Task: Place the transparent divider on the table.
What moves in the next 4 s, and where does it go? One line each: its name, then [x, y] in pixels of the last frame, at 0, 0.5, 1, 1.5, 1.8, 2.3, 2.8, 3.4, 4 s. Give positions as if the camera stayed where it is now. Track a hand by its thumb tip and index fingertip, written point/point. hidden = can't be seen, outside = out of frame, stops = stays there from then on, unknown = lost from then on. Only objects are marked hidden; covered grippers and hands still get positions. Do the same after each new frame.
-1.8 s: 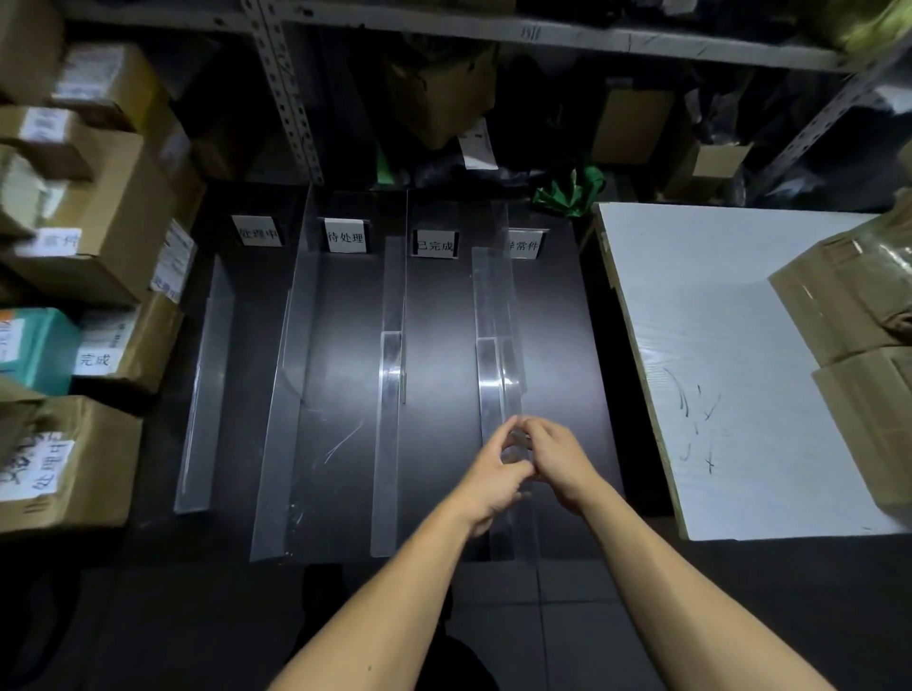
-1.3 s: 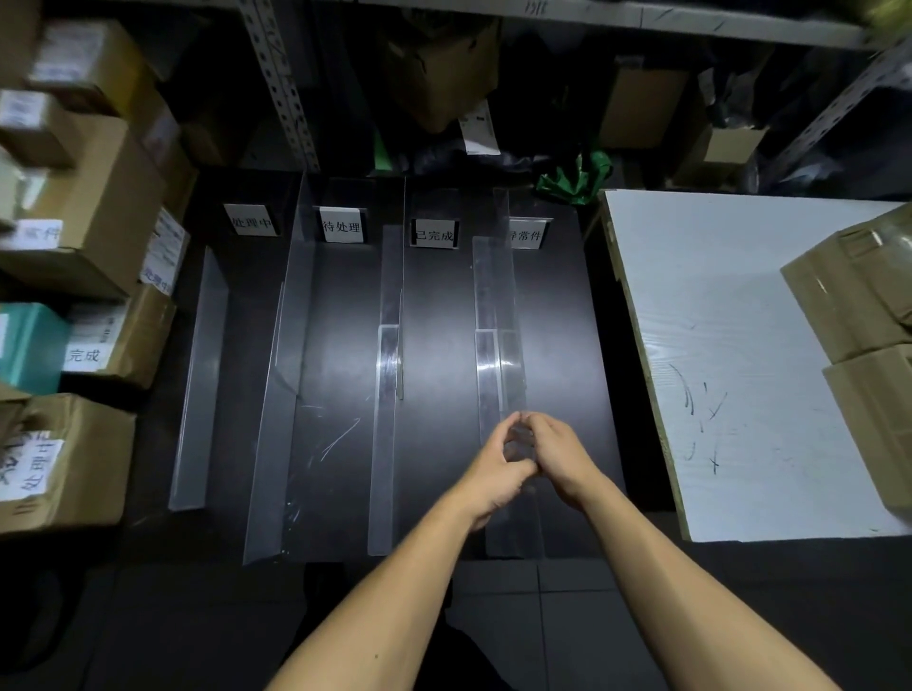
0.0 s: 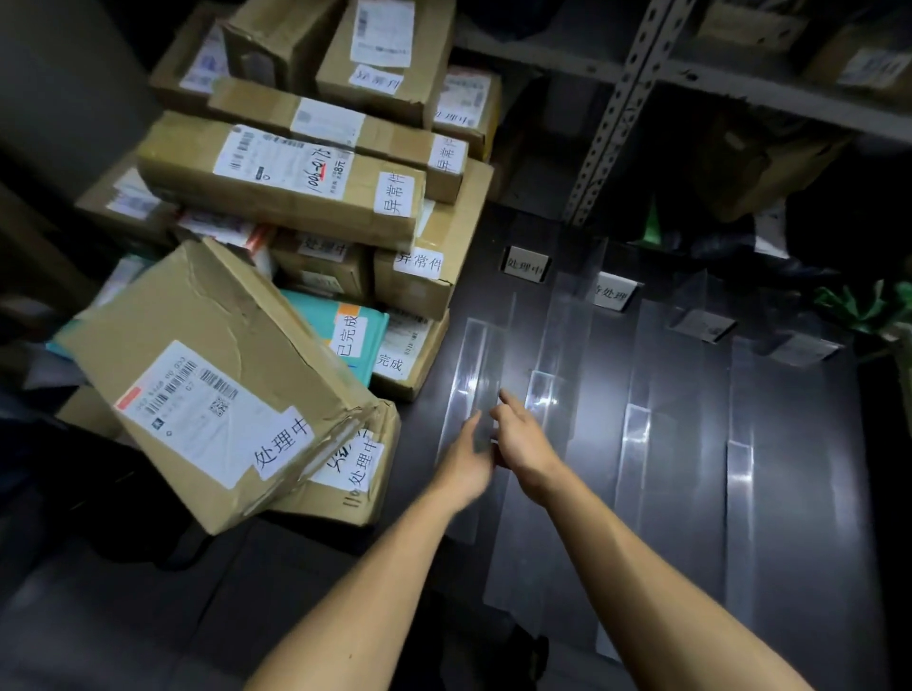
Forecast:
transparent plastic divider: [479, 413] [473, 411] [487, 374] [532, 289] [655, 269] outside outside [872, 457] [865, 458]
left hand: [496, 431]/[494, 409] [476, 426]/[477, 394] [481, 382]/[479, 348] [526, 316]/[527, 278] [678, 295]/[682, 250] outside outside outside outside
right hand: [492, 407]/[499, 389] [486, 415]/[489, 394] [500, 405]/[504, 389] [563, 311]/[574, 300] [683, 259]/[683, 239] outside outside outside outside

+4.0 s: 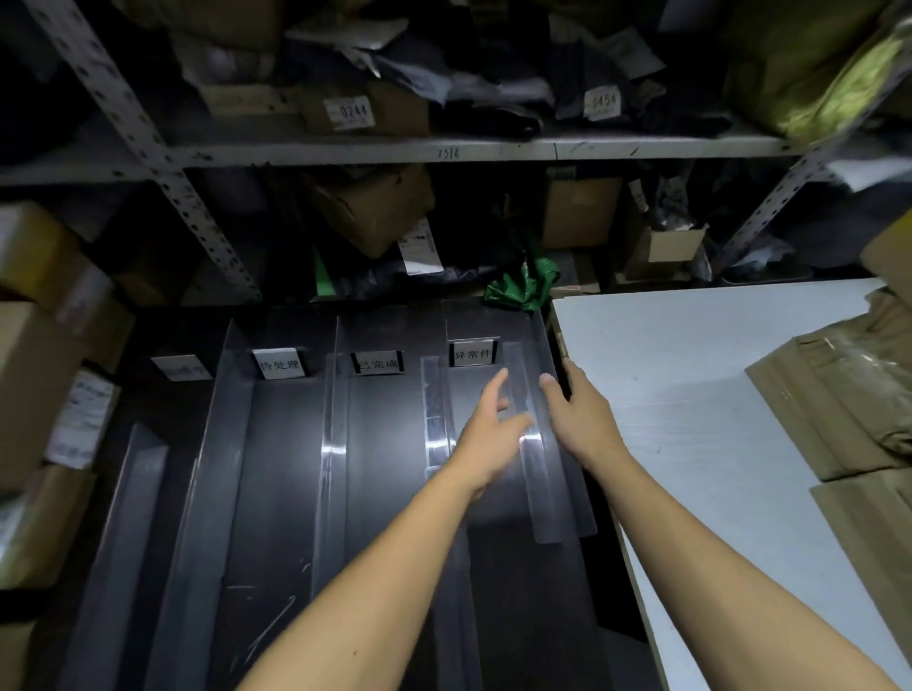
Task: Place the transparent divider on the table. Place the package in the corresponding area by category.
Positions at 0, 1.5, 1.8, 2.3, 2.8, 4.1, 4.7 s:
transparent plastic divider: [121, 549] [93, 503] [218, 445] [529, 487] [572, 602] [546, 548] [546, 548]
left hand: [528, 410]/[505, 365] [14, 555]/[19, 493] [156, 496]/[147, 420] [585, 543]/[555, 469] [618, 649]/[595, 570] [494, 553]/[469, 490] outside
right hand: [545, 372]/[564, 355] outside/[14, 496] [141, 481]/[149, 419] [572, 517]/[553, 466] [609, 623]/[585, 572] [526, 532]/[523, 460] outside

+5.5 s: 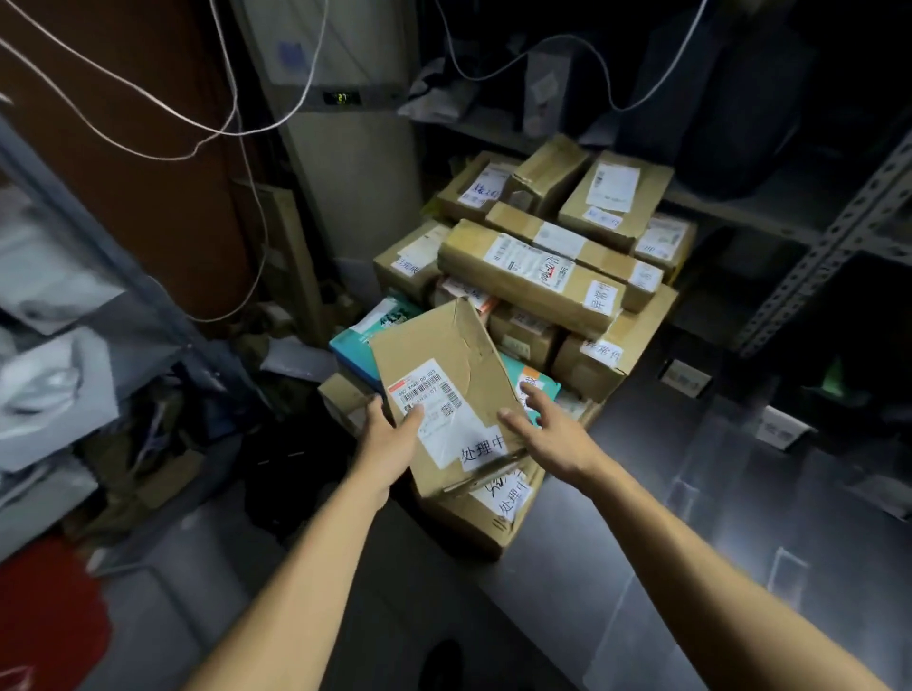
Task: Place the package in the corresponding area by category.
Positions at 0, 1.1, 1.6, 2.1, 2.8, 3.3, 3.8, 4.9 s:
wide cardboard box labeled 处理中: [449, 396] [687, 409] [681, 418] [677, 426] stops
left hand: [424, 405]/[396, 399] [621, 392]/[621, 363] [651, 403]/[649, 381] [644, 419]/[639, 386] [630, 434]/[627, 405] [631, 428]/[619, 393] [622, 384]/[620, 367] [575, 300]/[545, 319]
right hand: [498, 407]/[519, 380] [728, 478]/[723, 451] [736, 453]/[722, 436] [721, 461]/[725, 457] [706, 469]/[723, 471] [703, 462]/[719, 470] [657, 385]/[680, 372] [560, 357]/[623, 309]

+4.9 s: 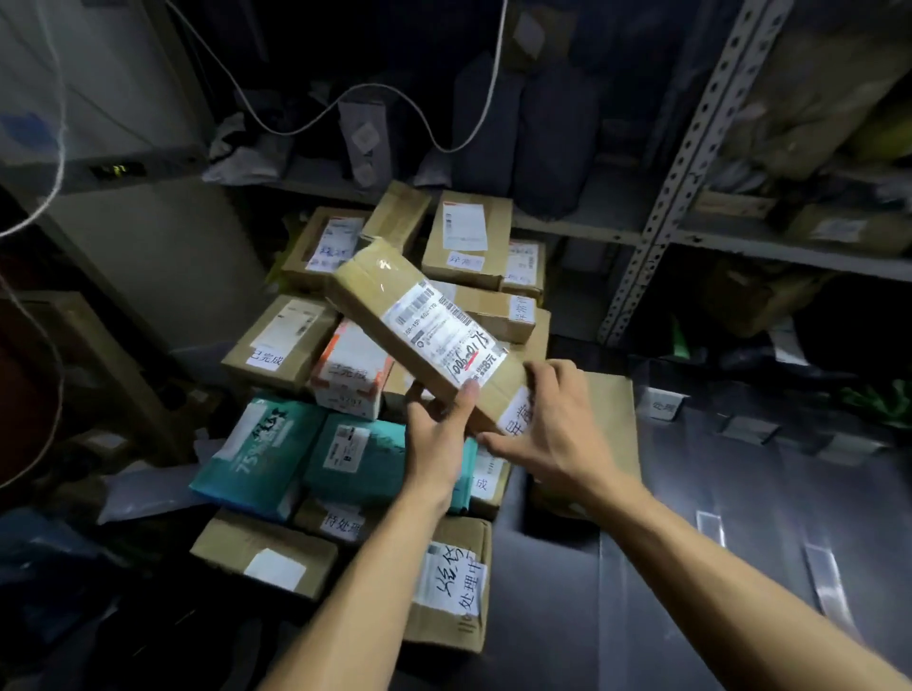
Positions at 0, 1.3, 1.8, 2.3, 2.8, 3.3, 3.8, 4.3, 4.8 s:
long taped cardboard box with handwritten label: [432, 335] outside outside [886, 550] [890, 550] [882, 543] stops
long narrow cardboard box labeled 异常件: [482, 306] [482, 306] [482, 306] [482, 306] [482, 306] [482, 306] [482, 306] [436, 302] [453, 314]
left hand: [479, 378]/[448, 392] outside outside/[900, 517] outside/[895, 531] outside/[895, 530] outside/[896, 409] [530, 378]/[518, 365] [452, 347]/[450, 343] [495, 323]/[479, 349]
right hand: [480, 436]/[522, 364] outside outside outside outside outside [579, 393]/[594, 357] [505, 336]/[519, 283] [520, 387]/[541, 341]

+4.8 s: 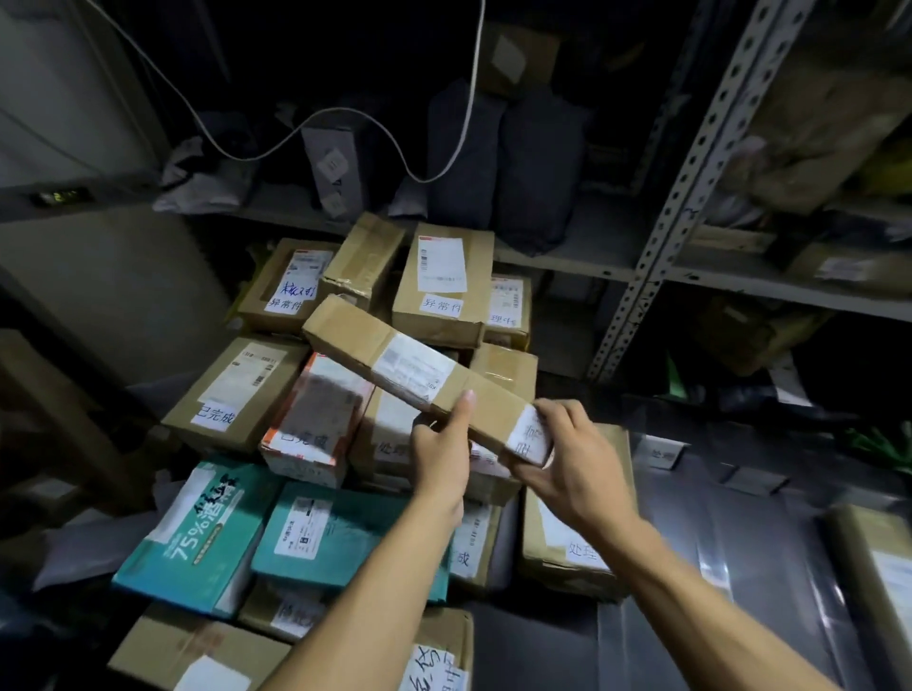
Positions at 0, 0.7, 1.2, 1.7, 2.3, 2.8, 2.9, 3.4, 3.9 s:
long narrow cardboard box labeled 异常件: [425, 378] [804, 458] outside outside outside outside outside stops
left hand: [473, 388]/[457, 413] outside/[896, 512] outside outside outside outside outside outside [798, 477]/[775, 455]
right hand: [504, 463]/[527, 405] outside outside outside outside outside outside outside [891, 512]/[894, 463]

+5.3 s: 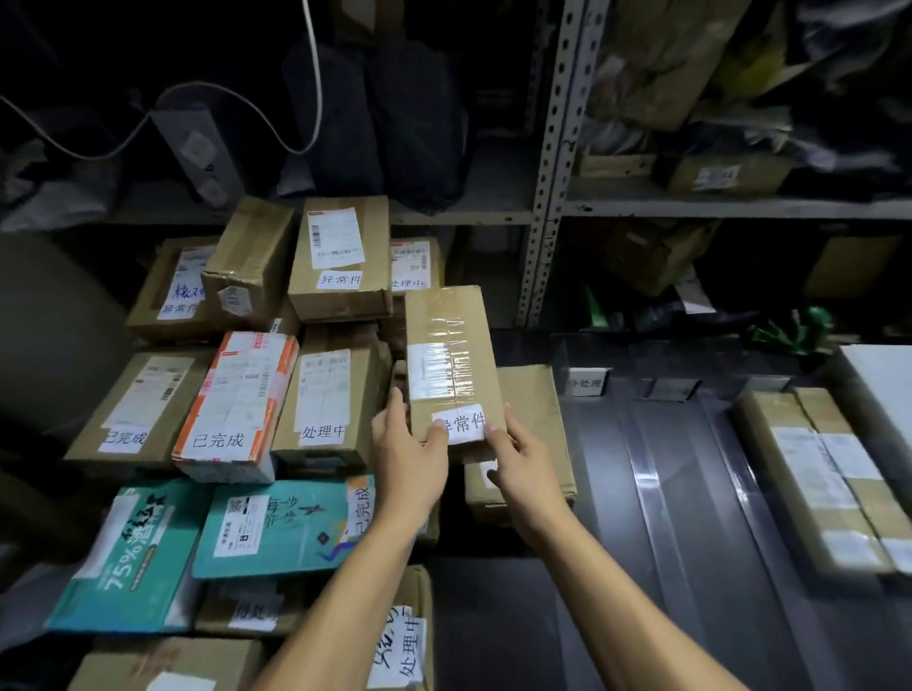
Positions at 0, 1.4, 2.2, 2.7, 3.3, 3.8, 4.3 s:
taped cardboard box with small blank label: [452, 366] [830, 420] [767, 422] [766, 424] [797, 437] [797, 437] hidden
left hand: [438, 419]/[395, 387] outside [893, 478]/[879, 460] [899, 462]/[889, 459] [754, 369]/[725, 351] [384, 330]/[371, 323] [304, 285]/[285, 277]
right hand: [488, 426]/[471, 405] outside outside/[908, 487] outside [792, 373]/[806, 341] [426, 336]/[445, 325] [367, 272]/[383, 283]

